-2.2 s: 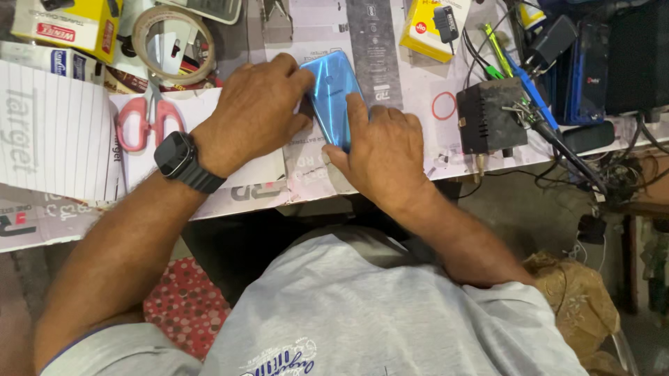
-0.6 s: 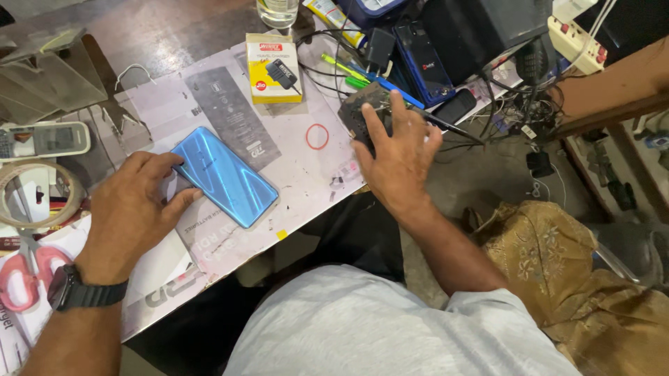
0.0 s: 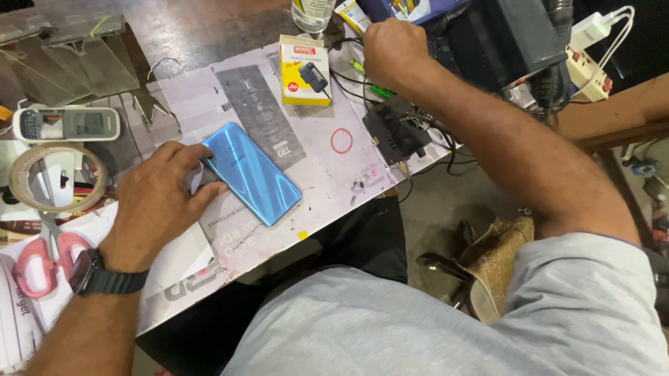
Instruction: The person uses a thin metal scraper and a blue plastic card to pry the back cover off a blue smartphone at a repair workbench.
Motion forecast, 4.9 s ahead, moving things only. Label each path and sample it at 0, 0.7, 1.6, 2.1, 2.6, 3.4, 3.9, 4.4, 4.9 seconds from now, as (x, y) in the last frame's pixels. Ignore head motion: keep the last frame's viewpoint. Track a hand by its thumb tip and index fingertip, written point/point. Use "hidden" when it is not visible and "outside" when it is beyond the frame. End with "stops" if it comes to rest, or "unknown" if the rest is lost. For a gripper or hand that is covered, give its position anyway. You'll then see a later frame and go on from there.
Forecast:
light blue smartphone: (252, 173) (254, 171) (255, 163) (264, 201) (277, 192) (251, 164) (264, 150) (249, 162) (250, 162)
yellow and white charger box: (304, 70) (304, 70) (355, 36) (73, 208) outside stops
yellow-green screwdriver: (359, 67) (361, 38) (313, 151) stops
left hand: (221, 189)/(209, 155) (227, 189)/(210, 154) (226, 182)/(210, 148) (232, 182)/(205, 147) (238, 167)/(226, 143) (224, 176)/(199, 151) (210, 166)/(194, 136) (216, 146)/(216, 127) (217, 146)/(216, 125)
right hand: (378, 57)/(380, 49) (372, 20)/(379, 17) (365, 60)/(378, 15) (135, 231)/(68, 190) (22, 185)/(9, 173) (257, 191)/(268, 137) (283, 159)/(273, 143) (279, 159)/(252, 153) (291, 196)/(258, 175)

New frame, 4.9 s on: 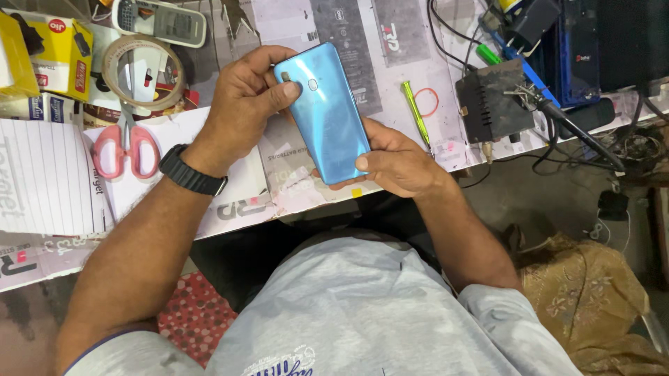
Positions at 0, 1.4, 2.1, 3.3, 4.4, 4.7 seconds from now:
light blue smartphone: (325, 113) (329, 146) (329, 142) (319, 136) (320, 128) (316, 130)
left hand: (298, 86)/(301, 62) (311, 128)/(299, 84) (312, 121)/(300, 82) (300, 122)/(278, 90) (296, 112)/(300, 67) (301, 109)/(305, 77)
right hand: (358, 160)/(329, 128) (348, 197)/(320, 120) (353, 185)/(321, 118) (352, 176)/(313, 117) (359, 155)/(321, 115) (359, 163)/(346, 149)

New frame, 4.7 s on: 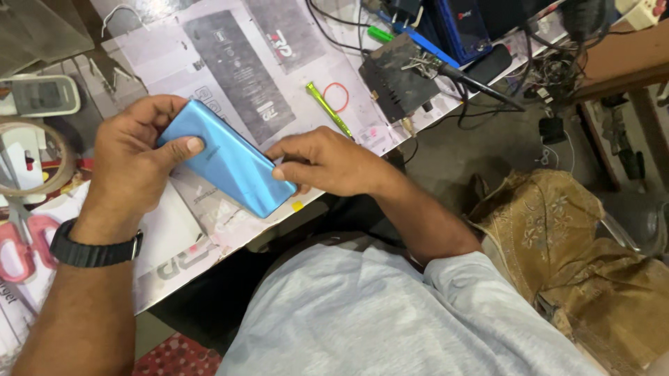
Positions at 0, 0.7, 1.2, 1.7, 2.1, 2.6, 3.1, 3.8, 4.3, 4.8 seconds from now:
light blue smartphone: (228, 158) (233, 162) (237, 165) (238, 163) (233, 161) (232, 156) (239, 145) stops
black soldering iron stand: (399, 78) (399, 78) (399, 78) (399, 78) (399, 78) (393, 89) (394, 97) (384, 94) stops
dark blue phone with black battery: (460, 21) (460, 21) (460, 21) (460, 21) (460, 21) (460, 21) (460, 21) (451, 7) outside outside
left hand: (204, 144)/(197, 112) (228, 155)/(213, 111) (228, 155)/(219, 115) (227, 151)/(216, 110) (220, 143)/(207, 109) (221, 140)/(208, 105) (224, 129)/(213, 91) (227, 130)/(216, 92) stops
right hand: (281, 174)/(267, 165) (263, 183)/(269, 173) (258, 193)/(259, 181) (272, 197)/(266, 188) (376, 141)/(409, 118) (388, 124)/(430, 99) (388, 128)/(431, 104) (450, 44)/(475, 18) (447, 32)/(453, 7) (438, 43)/(444, 13)

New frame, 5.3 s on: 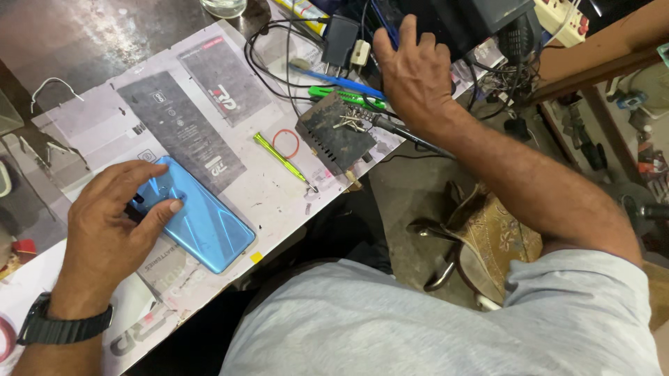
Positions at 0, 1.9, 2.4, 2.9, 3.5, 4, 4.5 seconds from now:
light blue smartphone: (194, 215) (202, 217) (207, 195) (206, 201) (208, 208) (200, 210) (184, 205)
metal pry tool with blue-black handle: hidden hidden hidden hidden (379, 16) (369, 26) (391, 30)
left hand: (181, 203)/(162, 167) (190, 206)/(177, 171) (190, 190)/(174, 151) (189, 194)/(170, 156) (190, 200)/(172, 162) (183, 199)/(167, 166) (173, 200)/(135, 153)

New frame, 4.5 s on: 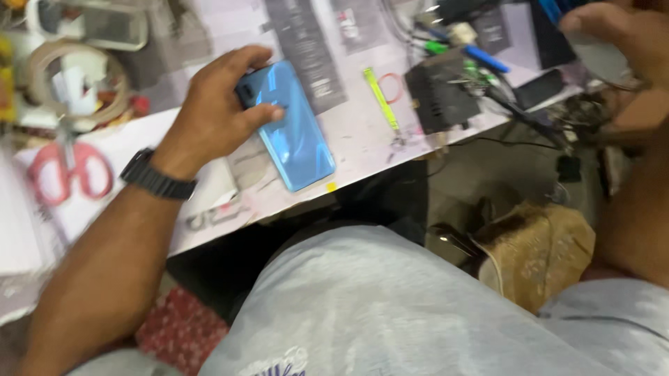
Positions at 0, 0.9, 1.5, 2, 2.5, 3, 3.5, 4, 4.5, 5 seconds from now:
light blue smartphone: (287, 125) (290, 126) (290, 125) (290, 123) (288, 123) (288, 126) (283, 125) (276, 124) (264, 97) (297, 113)
metal pry tool with blue-black handle: (580, 31) (358, 59) (359, 64) (359, 79) (353, 82) (355, 82) (356, 90) (368, 132) (395, 130) (367, 82)
left hand: (279, 117)/(268, 55) (278, 112)/(281, 63) (279, 111)/(280, 63) (281, 109)/(280, 61) (281, 109)/(278, 59) (283, 111)/(278, 63) (280, 109)/(274, 62) (267, 107)/(264, 54) (239, 82)/(227, 49) (276, 133)/(280, 86)
right hand: (592, 50)/(608, 22) (348, 59)/(368, 52) (349, 61)/(369, 59) (325, 79)/(334, 61) (323, 83)/(329, 66) (329, 83)/(333, 67) (331, 95)/(336, 78) (343, 135)/(349, 124) (370, 140)/(364, 142) (342, 99)/(338, 101)

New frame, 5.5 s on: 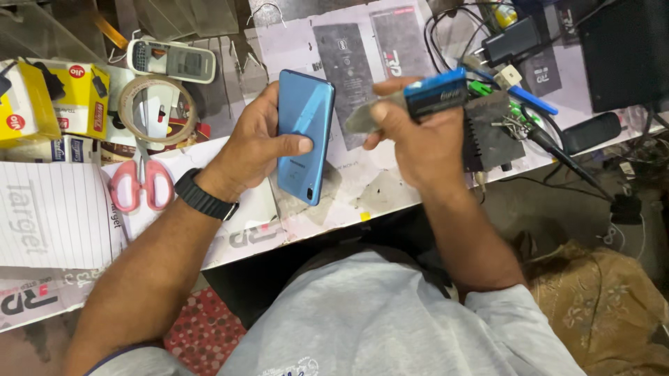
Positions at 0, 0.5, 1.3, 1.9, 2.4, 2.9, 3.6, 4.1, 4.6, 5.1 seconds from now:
light blue smartphone: (304, 137) (308, 141) (309, 140) (311, 139) (312, 136) (310, 134) (310, 139) (308, 143) (304, 145) (311, 156)
metal pry tool with blue-black handle: (410, 101) (405, 110) (405, 118) (402, 119) (391, 131) (403, 104) (397, 100) (392, 99) (386, 94) (383, 94)
left hand: (309, 145)/(311, 91) (318, 152)/(316, 95) (320, 151)/(314, 94) (323, 150)/(315, 94) (328, 146)/(312, 95) (325, 140)/(310, 87) (325, 142)/(314, 95) (322, 147)/(318, 101) (310, 146)/(326, 100) (322, 160)/(339, 124)
right hand: (382, 103)/(382, 88) (375, 104)/(387, 87) (375, 108)/(390, 93) (371, 106)/(384, 97) (365, 110)/(385, 101) (374, 100)/(388, 83) (363, 100)/(376, 86) (390, 94)/(396, 91) (379, 89)/(387, 86) (369, 96)/(376, 93)

